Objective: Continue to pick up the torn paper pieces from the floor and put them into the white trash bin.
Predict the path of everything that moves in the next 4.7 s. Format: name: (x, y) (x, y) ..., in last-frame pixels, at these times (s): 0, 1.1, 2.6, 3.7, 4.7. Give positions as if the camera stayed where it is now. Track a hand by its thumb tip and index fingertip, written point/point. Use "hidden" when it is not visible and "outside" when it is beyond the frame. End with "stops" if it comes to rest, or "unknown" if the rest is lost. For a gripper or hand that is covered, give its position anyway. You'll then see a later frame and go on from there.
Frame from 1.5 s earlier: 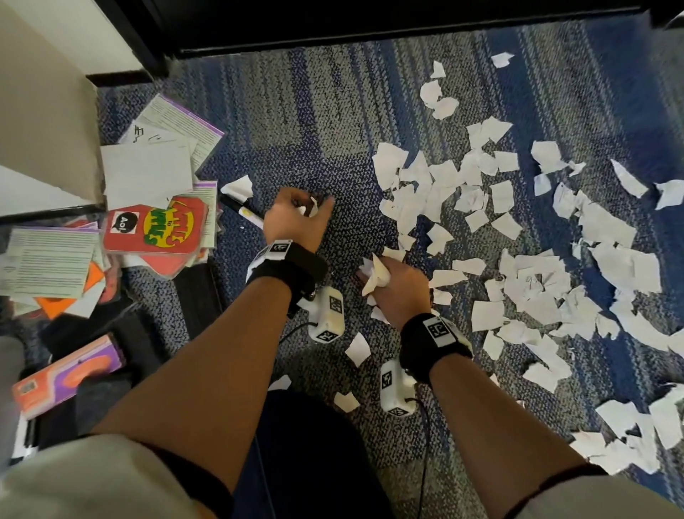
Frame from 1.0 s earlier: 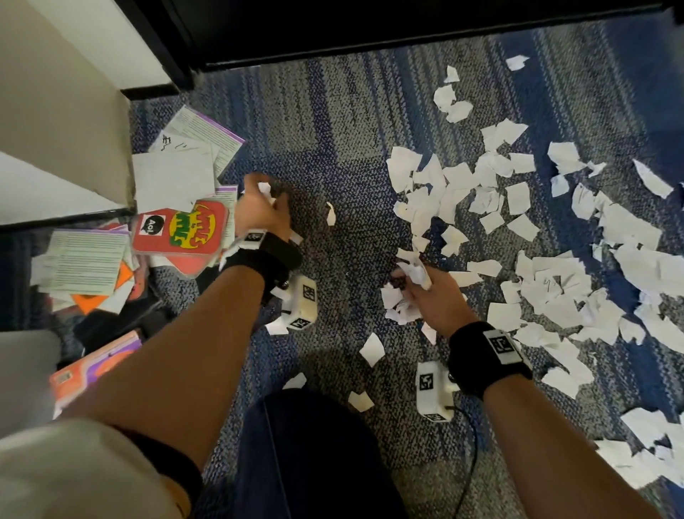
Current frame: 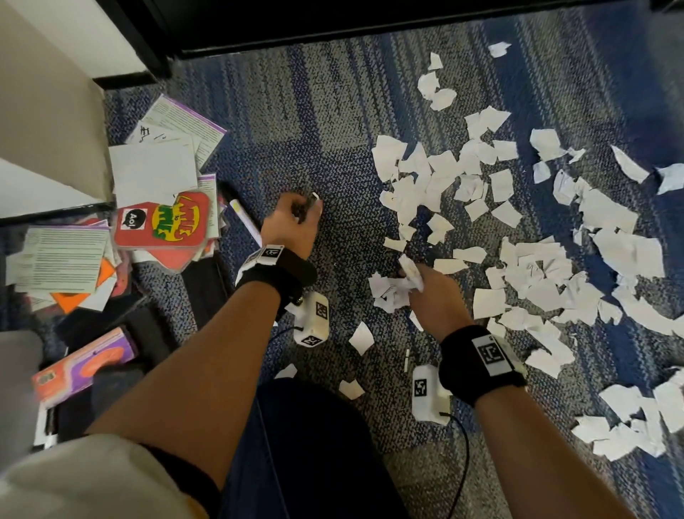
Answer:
bunch of torn white paper pieces: (410, 273) (407, 301) hidden hidden hidden
left hand: (319, 200)/(306, 204) (240, 278)/(249, 298) unknown
right hand: (412, 288)/(406, 280) (394, 305)/(405, 293) unknown

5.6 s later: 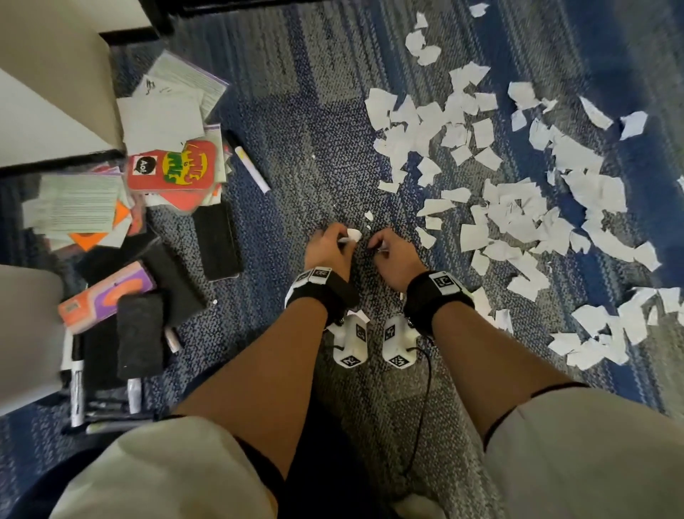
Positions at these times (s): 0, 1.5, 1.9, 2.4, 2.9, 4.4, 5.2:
bunch of torn white paper pieces: (351, 235) hidden hidden hidden hidden (458, 228) (507, 204)
bunch of torn white paper pieces: (381, 246) hidden hidden hidden hidden hidden (575, 228)
left hand: (353, 243)/(347, 236) (340, 268)/(335, 300) (319, 229)/(320, 259) (297, 162)/(307, 161) (335, 133)/(342, 148) (469, 221)/(463, 222) (522, 220)/(506, 184)
right hand: (382, 256)/(372, 249) (434, 231)/(436, 240) (426, 252)/(429, 254) (576, 234)/(564, 252) outside/(676, 258) (561, 231)/(563, 238) (563, 244)/(567, 241)

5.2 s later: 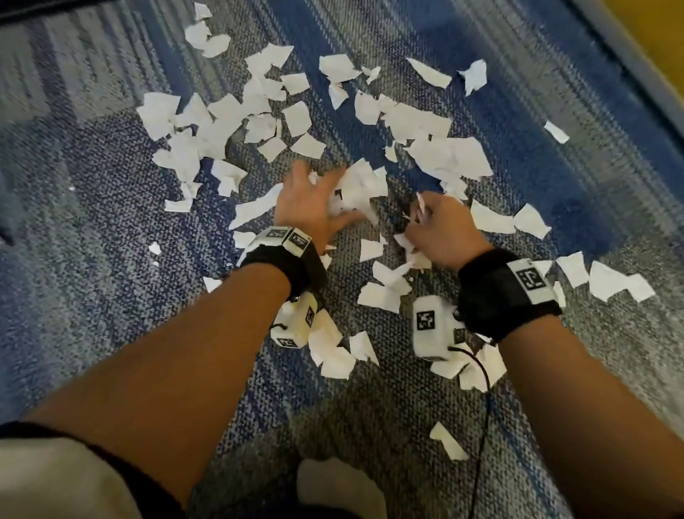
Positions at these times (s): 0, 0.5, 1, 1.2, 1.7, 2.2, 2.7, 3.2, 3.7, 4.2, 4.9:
bunch of torn white paper pieces: (340, 196) (292, 197) (296, 225) (304, 239) (310, 245) (313, 300) (297, 288) (320, 285) (299, 229) (310, 260) (331, 314)
bunch of torn white paper pieces: (420, 207) (435, 232) (388, 272) (398, 266) (367, 318) (388, 311) (406, 296) (411, 308) (407, 245) (358, 231) (384, 226)
left hand: (360, 211)/(335, 172) (299, 196)/(294, 216) (303, 225)/(310, 253) (333, 238)/(298, 263) (342, 256)/(311, 251) (336, 343)/(323, 310) (325, 295)/(306, 294) (344, 299)/(329, 281) (296, 227)/(317, 214) (339, 287)/(317, 272) (348, 331)/(340, 326)
right hand: (415, 229)/(416, 225) (431, 246)/(414, 271) (373, 279)/(381, 274) (386, 276)/(391, 276) (337, 355)/(355, 330) (372, 324)/(386, 324) (379, 306)/(381, 310) (387, 354)/(397, 320) (407, 256)/(412, 256) (339, 253)/(357, 219) (376, 229)/(386, 229)

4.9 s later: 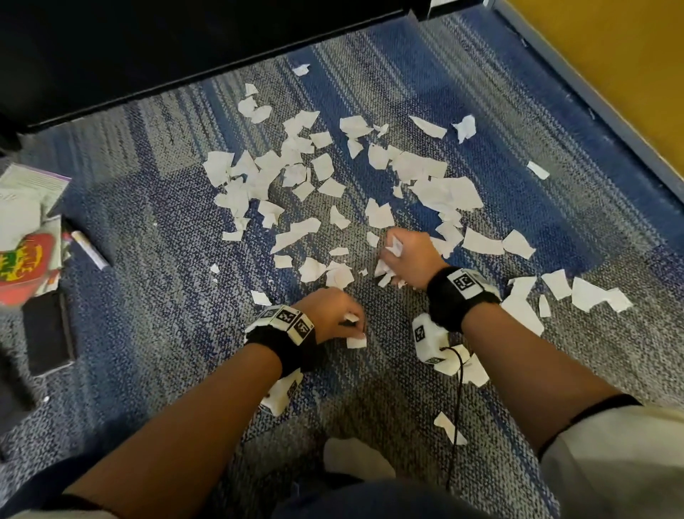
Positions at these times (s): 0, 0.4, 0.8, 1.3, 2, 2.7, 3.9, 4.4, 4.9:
bunch of torn white paper pieces: (351, 320) (307, 251) (327, 253) (331, 220) (364, 204) (353, 202) hidden outside outside
bunch of torn white paper pieces: (392, 249) (408, 244) (388, 254) (441, 194) (487, 241) (417, 209) hidden outside outside
left hand: (365, 334)/(358, 330) (308, 249)/(317, 246) (338, 254)/(322, 248) (327, 224)/(340, 229) (370, 196)/(360, 202) (365, 200)/(378, 203) unknown
right hand: (386, 252)/(393, 252) (385, 251)/(386, 254) (377, 258)/(390, 262) (425, 204)/(456, 180) (473, 239)/(497, 229) (421, 214)/(424, 212) unknown

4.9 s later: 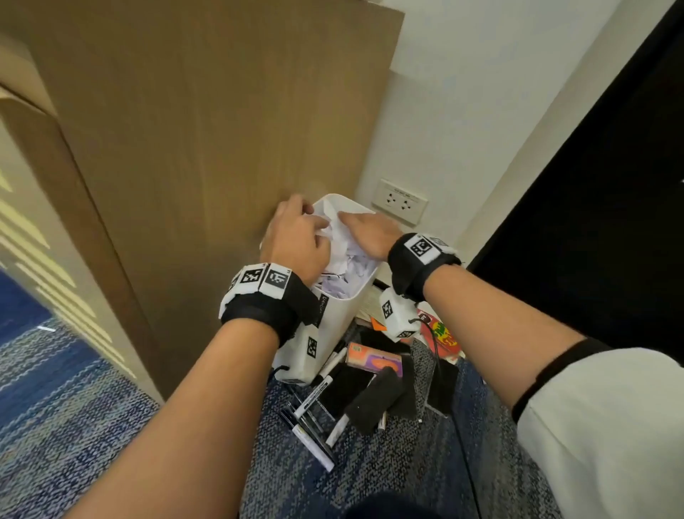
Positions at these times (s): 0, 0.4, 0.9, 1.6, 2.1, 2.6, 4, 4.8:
bunch of torn white paper pieces: (326, 235) (332, 254) (332, 254) hidden hidden hidden hidden hidden
bunch of torn white paper pieces: (342, 230) (340, 226) (340, 246) hidden hidden hidden hidden hidden
bunch of torn white paper pieces: hidden hidden hidden hidden hidden hidden (597, 412) (593, 399)
bunch of torn white paper pieces: hidden hidden hidden hidden hidden hidden (683, 475) (672, 455)
left hand: (318, 236)/(326, 226) (316, 242)/(322, 227) (315, 247)/(316, 246) (672, 304)/outside (641, 438)/(635, 423) (647, 454)/(648, 428) (593, 412)/(603, 416) (587, 407)/(604, 404)
right hand: (343, 221)/(348, 232) (359, 225)/(356, 212) (360, 257)/(341, 253) outside outside/(654, 505) outside (661, 476)/(676, 489) (664, 460)/(666, 447)

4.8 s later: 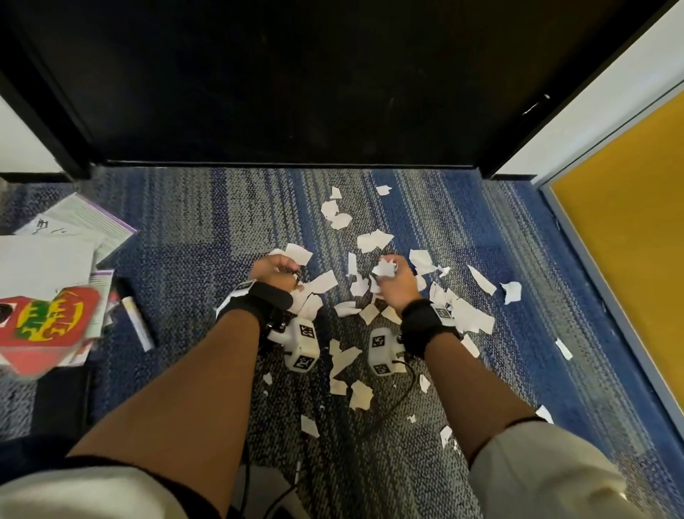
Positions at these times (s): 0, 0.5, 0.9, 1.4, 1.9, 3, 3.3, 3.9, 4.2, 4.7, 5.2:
bunch of torn white paper pieces: (289, 272) (294, 282) (322, 280) (301, 257) (289, 251) (290, 252) (289, 246) (47, 33) hidden hidden hidden
bunch of torn white paper pieces: (384, 270) (366, 288) (349, 307) (375, 253) (330, 218) (333, 248) (339, 240) (183, 25) hidden hidden hidden
left hand: (290, 283)/(297, 274) (325, 298)/(298, 267) (330, 292)/(335, 260) (302, 256)/(299, 257) (284, 246)/(278, 248) (301, 256)/(280, 242) (287, 245)/(276, 241) (36, 21)/(71, 78) unknown
right hand: (379, 279)/(378, 265) (371, 283)/(363, 292) (331, 312)/(344, 290) (375, 260)/(374, 252) (321, 223)/(342, 209) (320, 256)/(341, 241) (337, 246)/(340, 240) (178, 46)/(181, 50) unknown

